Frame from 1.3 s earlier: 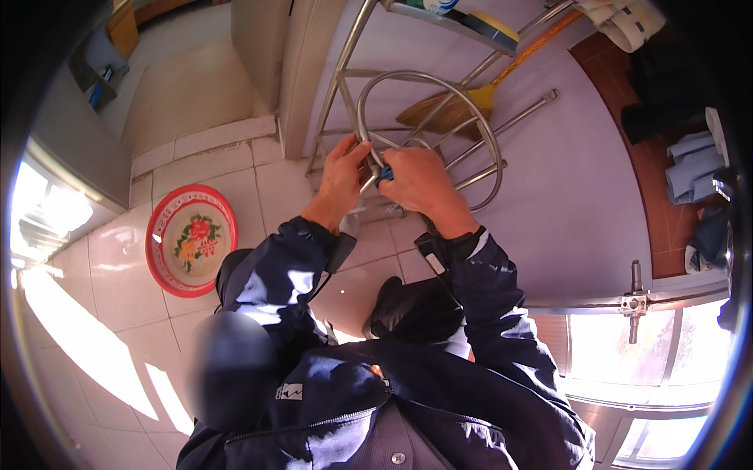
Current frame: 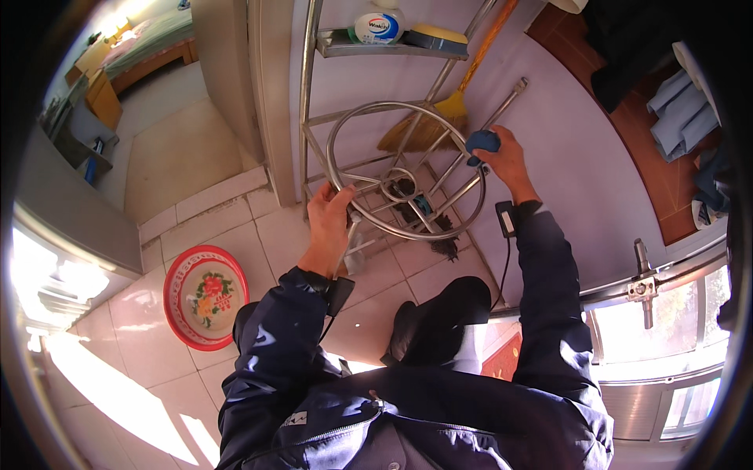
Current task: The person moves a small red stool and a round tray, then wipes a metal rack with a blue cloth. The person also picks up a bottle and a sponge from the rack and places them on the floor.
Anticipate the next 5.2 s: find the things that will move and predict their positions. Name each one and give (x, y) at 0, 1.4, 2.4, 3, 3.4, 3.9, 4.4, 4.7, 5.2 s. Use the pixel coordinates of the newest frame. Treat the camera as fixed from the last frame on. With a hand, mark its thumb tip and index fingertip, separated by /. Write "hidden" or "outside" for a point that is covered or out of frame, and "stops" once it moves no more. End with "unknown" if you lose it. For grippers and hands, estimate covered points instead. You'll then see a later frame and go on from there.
blue cloth: (481, 145) (373, 110) (356, 137) (393, 127) (384, 123) (331, 146) (346, 111) (322, 119) (346, 115)
left hand: (349, 187)/(348, 186) (359, 195)/(355, 191) (361, 193)/(358, 192) (361, 195)/(358, 195) (360, 194)/(358, 191) (363, 194)/(361, 193) stops
right hand: (479, 152)/(486, 131) (379, 114)/(377, 95) (353, 125)/(355, 127) (404, 134)/(401, 114) (389, 111)/(394, 112) (333, 147)/(331, 137) (352, 111)/(342, 99) (319, 124)/(312, 117) (350, 114)/(344, 107)

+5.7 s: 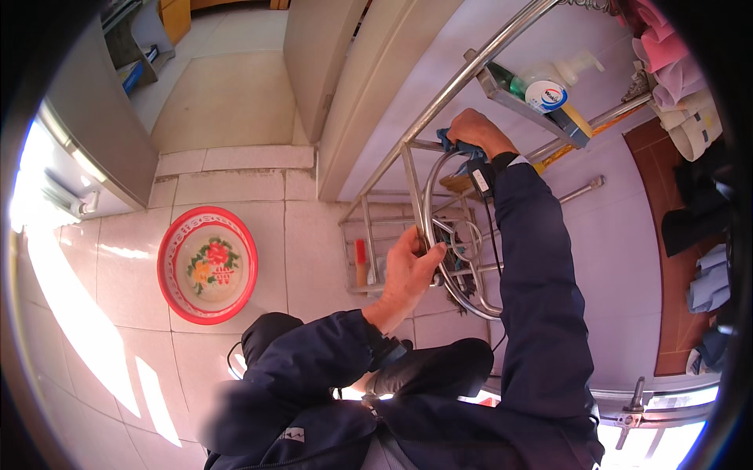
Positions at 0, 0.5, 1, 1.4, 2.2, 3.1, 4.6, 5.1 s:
blue cloth: (456, 146) (425, 141) (411, 152) (410, 200) (413, 230) (416, 232) (515, 321) (546, 342)
left hand: (441, 246)/(436, 237) (443, 245)/(439, 240) (445, 246)/(443, 238) (447, 248)/(442, 239) (449, 250)/(445, 236) (443, 248)/(441, 235) (372, 242)/(375, 235) (380, 266)/(379, 248)
right hand: (451, 139)/(456, 134) (419, 139)/(414, 129) (409, 162)/(413, 152) (428, 216)/(427, 211) (426, 225)/(415, 223) (432, 233)/(417, 231) (532, 318)/(541, 297) (568, 339)/(573, 320)

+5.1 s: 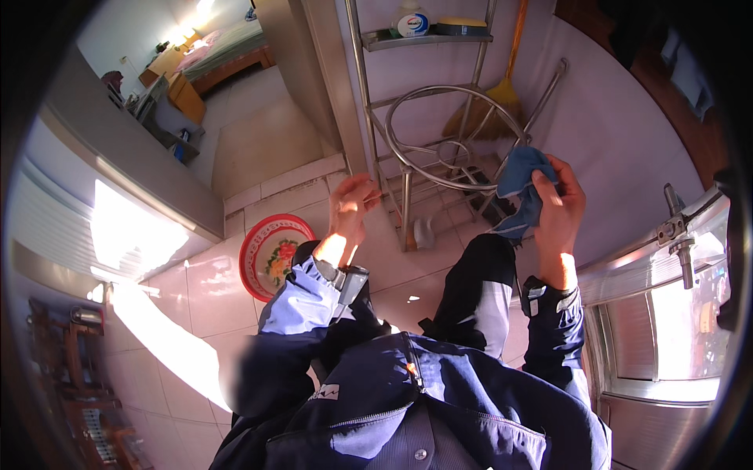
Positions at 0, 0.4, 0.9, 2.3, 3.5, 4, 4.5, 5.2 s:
blue cloth: (520, 186) (489, 170) (406, 202) (418, 220) (390, 132) (420, 155) (430, 144) (393, 122)
left hand: (369, 183)/(369, 176) (376, 180)/(377, 176) (398, 172)/(404, 181) (394, 178)/(401, 180) (396, 182)/(403, 180) (399, 181)/(408, 182) (401, 181)/(411, 181) (404, 187)/(410, 184)
right hand: (536, 171)/(538, 156) (496, 159)/(499, 140) (409, 203)/(421, 188) (405, 213)/(413, 203) (383, 143)/(393, 116) (426, 158)/(423, 150) (427, 145)/(436, 136) (392, 118)/(393, 112)

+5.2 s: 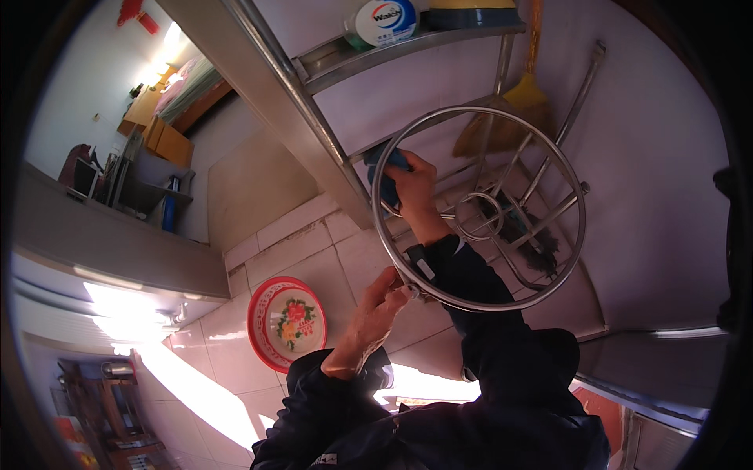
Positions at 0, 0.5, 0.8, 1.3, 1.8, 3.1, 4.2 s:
blue cloth: (385, 168) (373, 174) (373, 173) (379, 171) (363, 183) (372, 183) (361, 174)
right hand: (383, 164)/(383, 153) (371, 167)/(369, 152) (375, 163)/(378, 153) (380, 159)/(381, 155) (356, 160)/(354, 168) (366, 176)/(369, 177) (357, 170)/(359, 172)

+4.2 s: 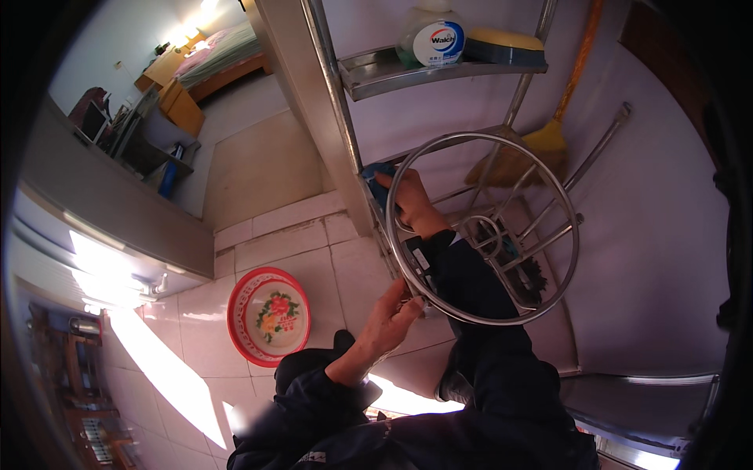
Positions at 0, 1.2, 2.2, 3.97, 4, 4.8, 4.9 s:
blue cloth: (378, 181) (424, 172) (435, 360) (513, 252) (511, 251) (506, 260) (498, 277)
left hand: (420, 297)/(424, 281) (412, 297)/(417, 284) (419, 270)/(416, 264) (336, 259)/(355, 265) stops
right hand: (375, 176)/(376, 179) (426, 156)/(421, 159) (440, 351)/(443, 343) (508, 257)/(515, 244) (504, 262)/(508, 250) (504, 261)/(514, 253) (490, 276)/(501, 265)

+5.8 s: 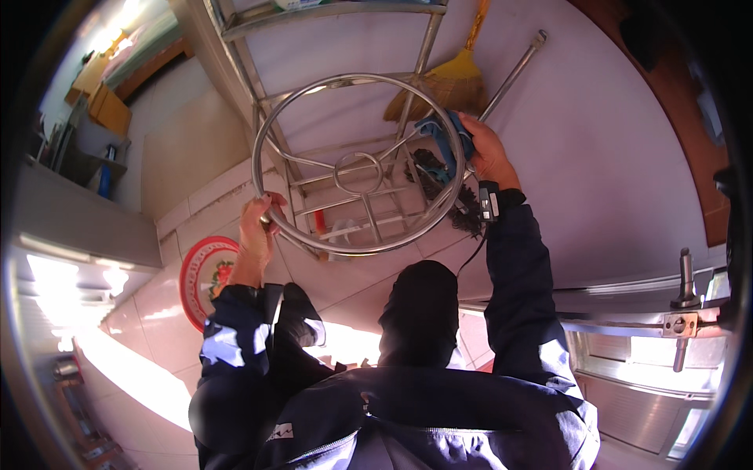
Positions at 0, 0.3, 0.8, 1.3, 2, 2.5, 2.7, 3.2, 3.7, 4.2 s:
blue cloth: (447, 139) (446, 143) (452, 164) (505, 170) (387, 167) (427, 171) (422, 188) (421, 140) (493, 173) (462, 191)
left hand: (263, 196)/(280, 205) (264, 195)/(282, 205) (263, 193)/(280, 202) (263, 184)/(267, 178) (389, 159)/(397, 140) (432, 158)/(437, 152) (429, 190)/(436, 185) (425, 129)/(433, 124) (458, 155)/(458, 138) (439, 217)/(444, 210)
right hand: (463, 110)/(448, 114) (455, 106)/(434, 117) (472, 133)/(453, 150) (530, 140)/(514, 138) (492, 165)/(491, 153) (460, 173)/(453, 161) (463, 173)/(452, 160) (471, 170)/(454, 159) (492, 170)/(505, 149) (461, 173)/(456, 160)

